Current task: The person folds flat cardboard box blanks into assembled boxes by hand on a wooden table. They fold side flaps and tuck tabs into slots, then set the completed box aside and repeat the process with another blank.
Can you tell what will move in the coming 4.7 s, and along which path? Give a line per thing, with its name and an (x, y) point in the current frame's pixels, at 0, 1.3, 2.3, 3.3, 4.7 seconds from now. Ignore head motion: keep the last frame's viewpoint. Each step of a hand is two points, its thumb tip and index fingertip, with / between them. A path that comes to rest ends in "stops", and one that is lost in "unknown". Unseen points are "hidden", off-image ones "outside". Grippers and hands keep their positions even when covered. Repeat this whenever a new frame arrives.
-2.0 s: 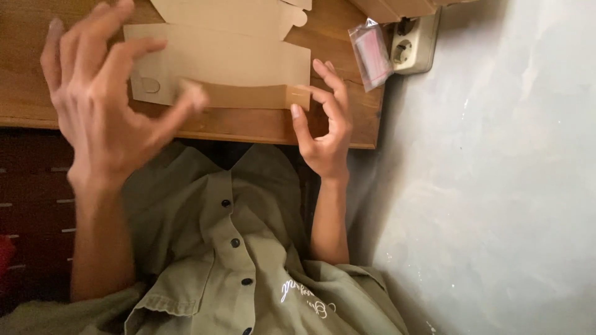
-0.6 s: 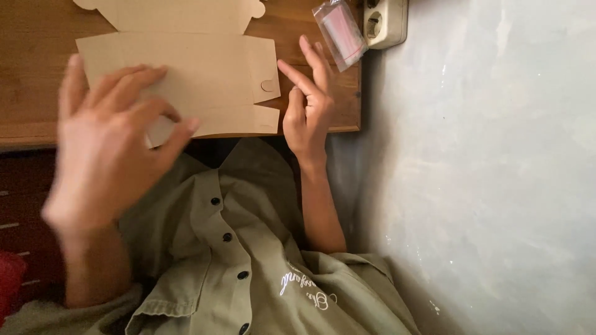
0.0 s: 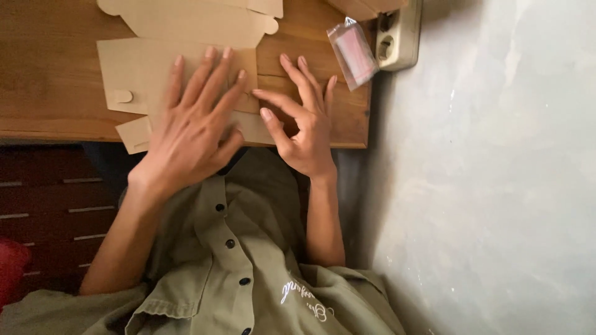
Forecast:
flat brown cardboard box blank: (191, 39) (194, 21) (194, 11) (192, 17) (193, 22)
left hand: (240, 127)/(248, 68) (245, 104)/(241, 53) (244, 101)/(230, 41) (242, 104)/(232, 57) (243, 101)/(236, 54)
right hand: (264, 109)/(252, 92) (255, 68)/(273, 67) (248, 59)/(279, 84) (248, 84)/(271, 80) (254, 57)/(277, 73)

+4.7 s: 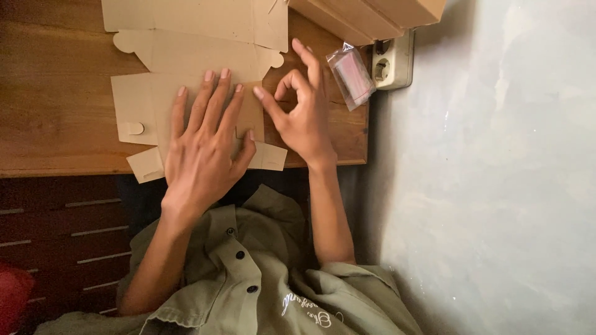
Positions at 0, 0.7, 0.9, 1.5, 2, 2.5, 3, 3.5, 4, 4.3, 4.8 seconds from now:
right hand: (259, 88)/(280, 100) (260, 130)/(280, 143) (258, 120)/(279, 132) (258, 96)/(276, 106) (259, 127)/(272, 117) (259, 83)/(275, 85) (260, 120)/(267, 91) (259, 109)/(272, 104) (259, 98)/(272, 101) (259, 128)/(276, 132) (257, 100)/(275, 103)

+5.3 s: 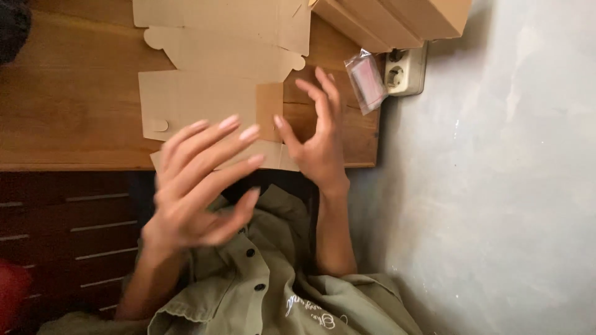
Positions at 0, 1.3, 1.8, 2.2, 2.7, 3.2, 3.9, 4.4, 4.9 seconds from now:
left hand: (255, 187)/(261, 161) (184, 140)/(161, 86) (177, 71)/outside (181, 123)/(114, 41) (181, 116)/(121, 34) (177, 116)/(128, 23) (184, 87)/(121, 11) (184, 106)/(130, 20) (184, 110)/(135, 24)
right hand: (279, 116)/(296, 84) (224, 142)/(209, 109) (222, 140)/(209, 108) (222, 141)/(209, 109) (221, 144)/(220, 117) (220, 152)/(214, 141) (222, 147)/(211, 134) stops

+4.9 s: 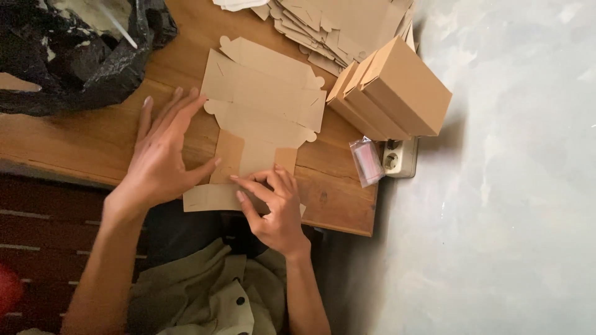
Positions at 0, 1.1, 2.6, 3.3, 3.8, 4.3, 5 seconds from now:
flat brown cardboard box blank: (260, 126) (260, 125) (261, 127) (262, 173) (252, 180) (247, 185) (249, 185)
left hand: (218, 158)/(204, 97) (214, 170)/(214, 106) (216, 151)/(229, 123) (197, 168)/(169, 162) (213, 149)/(198, 128) (260, 178)/(234, 126) (277, 191)/(287, 159)
right hand: (240, 193)/(233, 178) (241, 191)/(234, 179) (310, 178)/(283, 166) (341, 201)/(343, 190) (320, 164)/(319, 159) (301, 171)/(309, 158) (292, 165)/(298, 143)

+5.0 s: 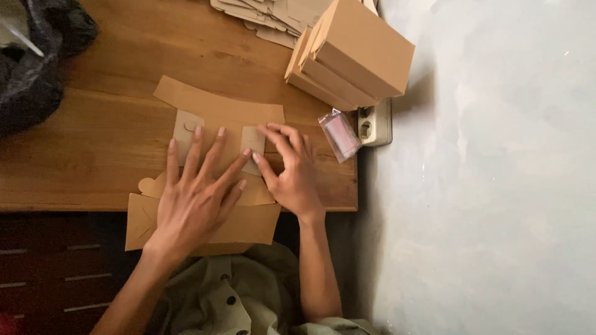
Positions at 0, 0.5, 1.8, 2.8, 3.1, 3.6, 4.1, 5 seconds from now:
left hand: (245, 184)/(249, 149) (246, 184)/(251, 151) (244, 185)/(246, 149) (244, 185)/(246, 150) (244, 186)/(245, 149) (241, 186)/(227, 137) (196, 180)/(188, 114) (179, 136)/(168, 84)
right hand: (255, 154)/(258, 129) (263, 130)/(268, 106) (261, 169)/(268, 144) (258, 171)/(267, 142) (259, 157)/(269, 132) (255, 154)/(261, 129) (214, 178)/(199, 141) (200, 181)/(192, 152)

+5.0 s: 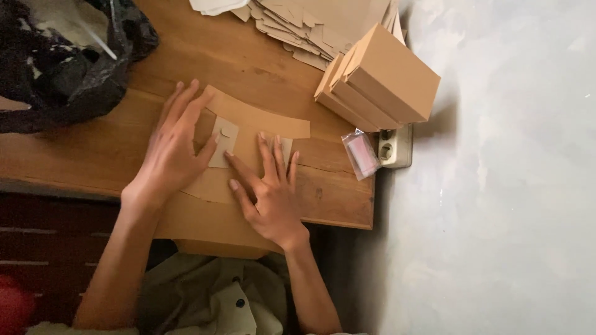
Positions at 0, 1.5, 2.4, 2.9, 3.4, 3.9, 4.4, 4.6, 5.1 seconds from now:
left hand: (214, 139)/(212, 92) (207, 154)/(199, 108) (202, 157)/(198, 113) (207, 131)/(203, 86) (203, 157)/(202, 118) (207, 132)/(205, 90) (203, 156)/(206, 117) (203, 156)/(204, 121) (212, 127)/(208, 89)

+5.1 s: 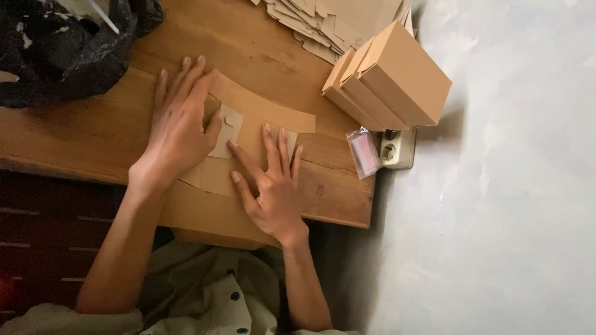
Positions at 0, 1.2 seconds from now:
left hand: (216, 113)/(214, 73) (230, 148)/(208, 98)
right hand: (235, 173)/(230, 144) (254, 166)/(258, 141)

